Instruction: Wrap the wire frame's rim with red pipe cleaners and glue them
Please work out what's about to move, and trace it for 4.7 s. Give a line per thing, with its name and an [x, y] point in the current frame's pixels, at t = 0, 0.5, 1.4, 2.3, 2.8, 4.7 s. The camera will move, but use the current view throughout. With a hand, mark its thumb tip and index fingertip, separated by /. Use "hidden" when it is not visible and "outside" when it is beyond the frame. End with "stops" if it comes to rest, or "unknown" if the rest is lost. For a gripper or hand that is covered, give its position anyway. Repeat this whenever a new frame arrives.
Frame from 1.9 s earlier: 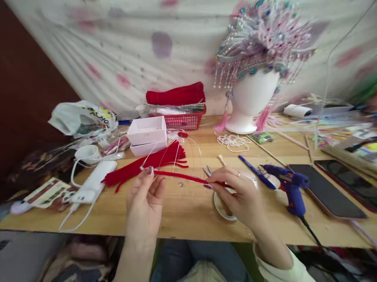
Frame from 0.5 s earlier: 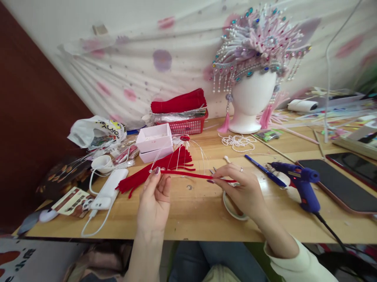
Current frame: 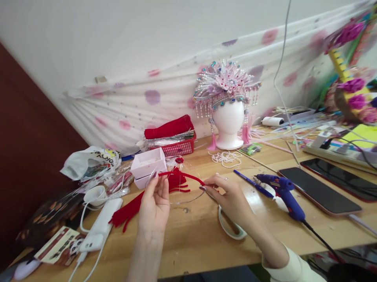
red pipe cleaner: [193, 178] [194, 185] [193, 190] [227, 192] hidden [234, 242]
dome-shaped wire frame with red center: [180, 180] [176, 178] [172, 191] [167, 195] [150, 200] [162, 205]
blue hot glue gun: [283, 190] [283, 190] [283, 190] [283, 190] [283, 190] [295, 213]
left hand: [158, 181]/[154, 177] [158, 186]/[152, 181] [157, 189]/[148, 193] [169, 185]/[169, 189] [174, 184]/[171, 190] [219, 211]/[223, 217]
right hand: [204, 185]/[203, 189] [205, 188]/[204, 193] [212, 190]/[210, 193] [221, 192]/[215, 190] unknown

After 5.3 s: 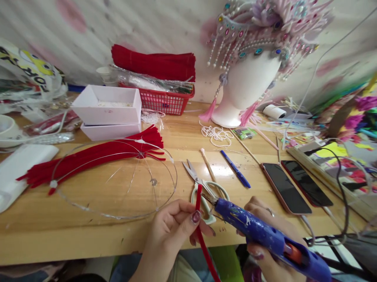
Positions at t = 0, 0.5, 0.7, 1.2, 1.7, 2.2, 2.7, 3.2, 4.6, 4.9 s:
red pipe cleaner: [203, 245] [201, 247] [200, 248] [199, 248] [201, 250] [203, 253] [207, 251] [225, 251] hidden [243, 202]
dome-shaped wire frame with red center: [117, 178] [117, 178] [117, 178] [117, 178] [117, 178] [117, 178] [117, 178] [117, 178] [140, 180] [141, 170]
blue hot glue gun: [268, 237] [267, 236] [263, 240] [266, 238] [264, 246] [269, 240] [271, 174] [292, 186] stops
left hand: [202, 210]/[199, 215] [196, 209]/[195, 215] [197, 210]/[196, 215] [198, 210]/[196, 215] [198, 211]/[197, 216] [202, 215]/[198, 220] [206, 214]/[200, 219] [217, 211]/[210, 212] [80, 147]/[97, 146] [106, 154]/[107, 152]
right hand: [251, 246]/[246, 240] [244, 239]/[248, 240] [244, 250]/[245, 241] [254, 249]/[245, 241] [244, 257]/[251, 247] [243, 245]/[247, 243] [258, 167]/[257, 175] [283, 246]/[281, 233] unknown

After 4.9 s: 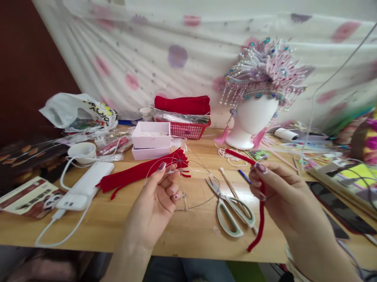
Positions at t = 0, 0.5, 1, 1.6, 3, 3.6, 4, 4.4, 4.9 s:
red pipe cleaner: [262, 196] [255, 188] [255, 186] [253, 187] [248, 195] [245, 193] [244, 190] [245, 187] [252, 184]
dome-shaped wire frame with red center: [184, 180] [200, 183] [206, 186] [205, 186] [202, 178] [200, 181] stops
left hand: [164, 168]/[169, 166] [192, 174]/[188, 172] [193, 176]/[189, 176] [193, 175]/[190, 177] [196, 182]/[197, 183] [193, 183]/[193, 183] [198, 181]/[191, 182] [199, 179]/[191, 180] [193, 169]/[194, 171]
right hand: [254, 167]/[254, 171] [245, 178]/[250, 179] [245, 184]/[250, 185] [245, 186]/[247, 188] [243, 192]/[243, 194] [244, 195]/[244, 196] [242, 191]/[241, 192] [242, 189]/[241, 188] [239, 183]/[233, 175]

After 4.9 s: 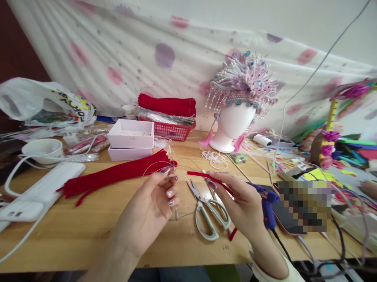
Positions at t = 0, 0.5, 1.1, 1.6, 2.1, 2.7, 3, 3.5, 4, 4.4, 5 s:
red pipe cleaner: [225, 186] [225, 183] [235, 175] [243, 198] [220, 251] [210, 189] [206, 169] [207, 164] [213, 160] [218, 169] [222, 174]
dome-shaped wire frame with red center: [177, 186] [179, 183] [186, 177] [182, 166] [179, 185] [173, 176] [175, 177] [176, 176] [178, 172] [182, 193] [185, 195]
left hand: [169, 171]/[169, 173] [170, 170]/[166, 172] [181, 163]/[171, 160] [183, 191]/[174, 196] [151, 254]/[133, 226] [156, 190]/[164, 191] [153, 189]/[149, 186] [169, 158]/[178, 146] [175, 147]/[184, 144] [177, 157]/[188, 148] [179, 157]/[187, 157]
right hand: [215, 185]/[208, 177] [210, 183]/[209, 170] [226, 176]/[225, 165] [240, 198]/[240, 194] [237, 248]/[219, 261] [209, 189]/[206, 190] [200, 169]/[200, 170] [201, 163]/[199, 163] [203, 156]/[201, 156] [206, 160]/[205, 162] [205, 161]/[205, 163]

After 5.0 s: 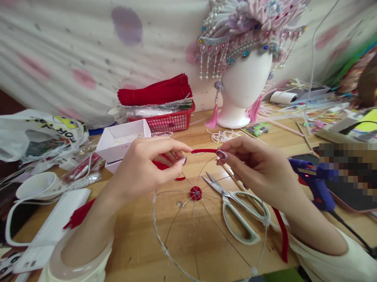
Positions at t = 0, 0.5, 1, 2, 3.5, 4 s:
red pipe cleaner: [250, 168] [251, 169] [252, 169] [252, 169] [252, 190] [253, 195]
dome-shaped wire frame with red center: [203, 211] [204, 211] [203, 209] [202, 215] [199, 137] [220, 106]
left hand: [181, 159]/[192, 156] [183, 162]/[194, 156] [183, 158]/[191, 155] [185, 160]/[192, 152] [207, 198]/[182, 197] [213, 204]/[184, 217]
right hand: [220, 154]/[219, 156] [220, 154]/[221, 156] [219, 159]/[219, 156] [222, 157]/[214, 154] [247, 181]/[239, 190] [261, 185]/[246, 192]

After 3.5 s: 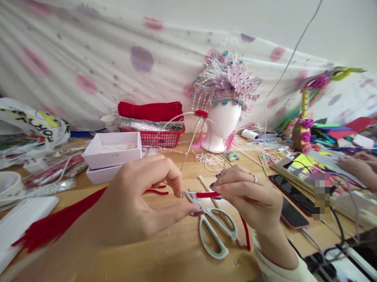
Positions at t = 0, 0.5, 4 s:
red pipe cleaner: [223, 197] [223, 199] [224, 180]
dome-shaped wire frame with red center: [191, 155] [207, 137] [205, 142]
left hand: [193, 200]/[176, 197] [197, 204]/[178, 211] [211, 215]/[184, 227]
right hand: [220, 191]/[214, 195] [229, 194]/[219, 196] [226, 195]/[220, 192]

